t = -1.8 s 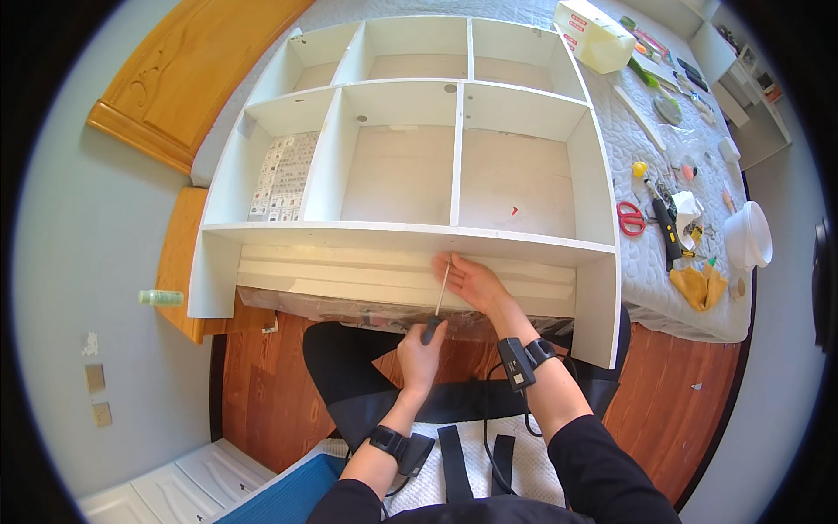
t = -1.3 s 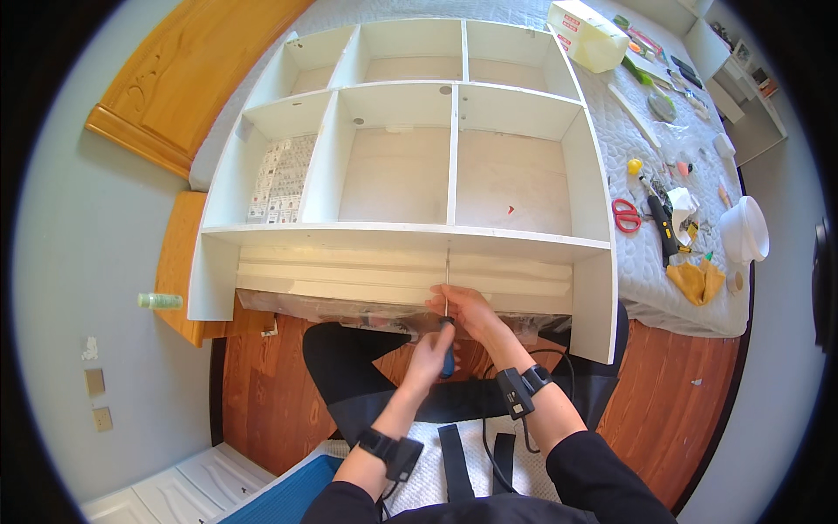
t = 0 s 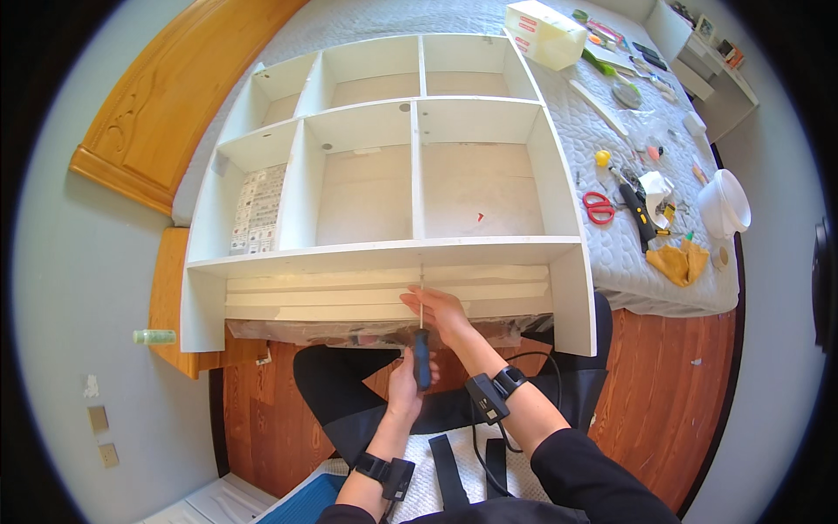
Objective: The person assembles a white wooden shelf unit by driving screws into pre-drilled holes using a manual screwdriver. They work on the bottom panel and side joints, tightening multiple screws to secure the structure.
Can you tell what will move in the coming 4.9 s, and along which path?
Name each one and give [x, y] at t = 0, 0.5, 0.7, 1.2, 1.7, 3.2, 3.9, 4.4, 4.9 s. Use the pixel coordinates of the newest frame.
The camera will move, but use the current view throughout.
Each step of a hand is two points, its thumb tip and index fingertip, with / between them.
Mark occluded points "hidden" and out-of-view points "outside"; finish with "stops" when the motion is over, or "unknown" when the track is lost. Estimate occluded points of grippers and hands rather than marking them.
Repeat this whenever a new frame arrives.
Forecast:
blue-handled screwdriver: [422, 335] [422, 337] [416, 334] [420, 338] [357, 358] [320, 361] [327, 268] [490, 263] [583, 315]
left hand: [406, 348]/[430, 357] [414, 347]/[426, 356] [412, 342]/[421, 351] [417, 337]/[425, 344] [359, 356]/[368, 367] [317, 361]/[330, 368] [360, 274]/[347, 294] [520, 273]/[518, 291] [609, 316]/[610, 332]
right hand: [419, 291]/[411, 290] [422, 281]/[409, 285] [425, 267]/[409, 270] [421, 268]/[411, 270] [424, 267]/[416, 269] [566, 255]/[569, 244] [577, 272]/[578, 262] [563, 285]/[571, 254] [629, 306]/[627, 288]

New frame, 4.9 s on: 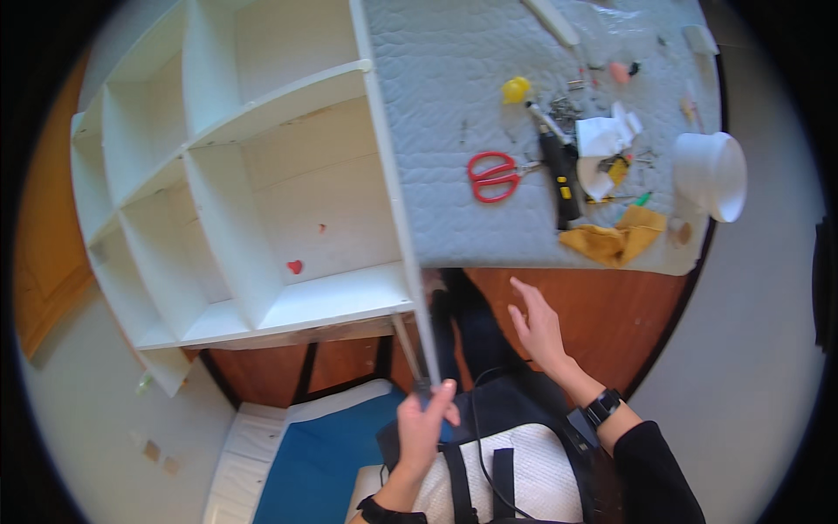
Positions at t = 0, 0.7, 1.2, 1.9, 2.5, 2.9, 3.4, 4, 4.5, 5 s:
blue-handled screwdriver: [422, 383] [468, 387] [504, 358] [542, 284] [485, 230] [482, 209] [564, 144] [492, 291] [536, 365] [498, 326]
mustard yellow cloth: [613, 238] [640, 203] [697, 55] [685, 46] [685, 46] [685, 46] [685, 46] [685, 46] [685, 46] hidden
green utility knife: [643, 199] [643, 199] [643, 199] [643, 199] [650, 193] [672, 151] [654, 121] [654, 121] hidden hidden
red-handled scissors: [498, 176] [498, 176] [498, 176] [498, 176] [498, 176] [498, 176] [535, 109] stops
black and yellow power tool: [560, 178] [560, 178] [560, 178] [560, 178] [560, 178] [560, 178] [590, 174] [601, 123] [601, 123] hidden
torn white paper box: [605, 143] [605, 143] [605, 143] [605, 143] [605, 143] [605, 143] [615, 143] [635, 91] [635, 91] hidden
small yellow toy: [516, 90] [516, 90] [516, 90] [516, 90] [516, 90] [516, 90] [527, 61] stops
white marker pen: [546, 122] [546, 122] [546, 122] [546, 122] [546, 122] [546, 122] [561, 105] [589, 76] hidden hidden
yellow glue tube pack: [615, 172] [615, 172] [615, 172] [615, 172] [615, 172] [615, 172] [620, 165] [623, 149] [623, 149] hidden
left hand: [450, 385]/[448, 400] [485, 376]/[488, 391] [521, 346]/[524, 365] [563, 275]/[563, 275] [506, 224]/[490, 217] [502, 203]/[479, 197] [578, 142]/[558, 131] [510, 286]/[502, 273] [548, 374]/[550, 365] [508, 328]/[499, 327]
right hand: [516, 310]/[519, 286] [669, 202]/[666, 196] [710, 87]/[722, 82] [628, 218]/[625, 224] [649, 200]/[630, 205] [668, 156]/[656, 146] [612, 197]/[596, 200] [597, 225]/[600, 210] [625, 287]/[626, 296] [463, 269]/[458, 261]

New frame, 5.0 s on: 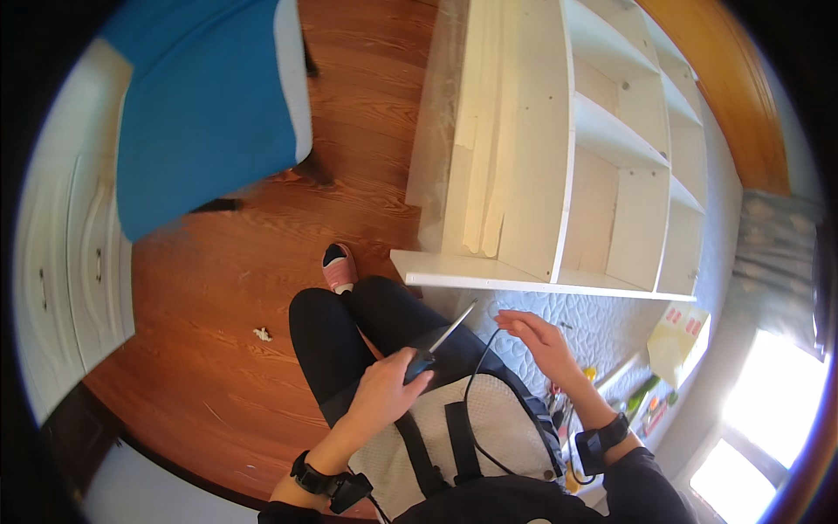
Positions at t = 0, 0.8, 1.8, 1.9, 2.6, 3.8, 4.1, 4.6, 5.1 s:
blue-handled screwdriver: [424, 356] [506, 335] [466, 272] [461, 267] [426, 251] [417, 264] [417, 262] [417, 266] [411, 266]
left hand: [430, 370]/[418, 356] [512, 333]/[511, 349] [469, 283]/[480, 308] [462, 276]/[474, 301] [428, 252]/[429, 275] [424, 290]/[415, 303] [427, 299]/[428, 297] [426, 298]/[411, 310] [422, 296]/[424, 300]
right hand: [517, 325]/[504, 316] [511, 284]/[500, 263] [477, 222]/[454, 220] [467, 214]/[445, 213] [434, 218]/[412, 220] [432, 220]/[416, 232] [433, 221]/[409, 227] stops

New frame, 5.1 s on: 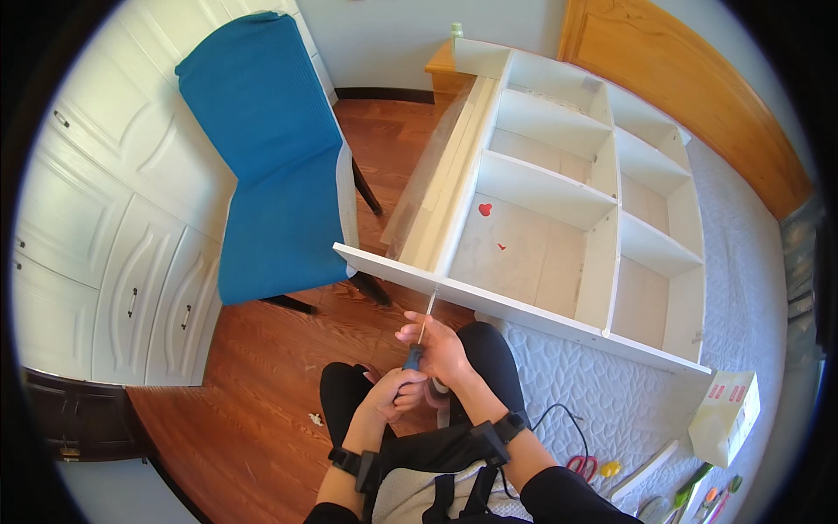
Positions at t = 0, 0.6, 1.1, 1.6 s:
left hand: [424, 373]/[425, 377] [396, 361]/[418, 372] [399, 368]/[417, 373] [406, 365]/[424, 377]

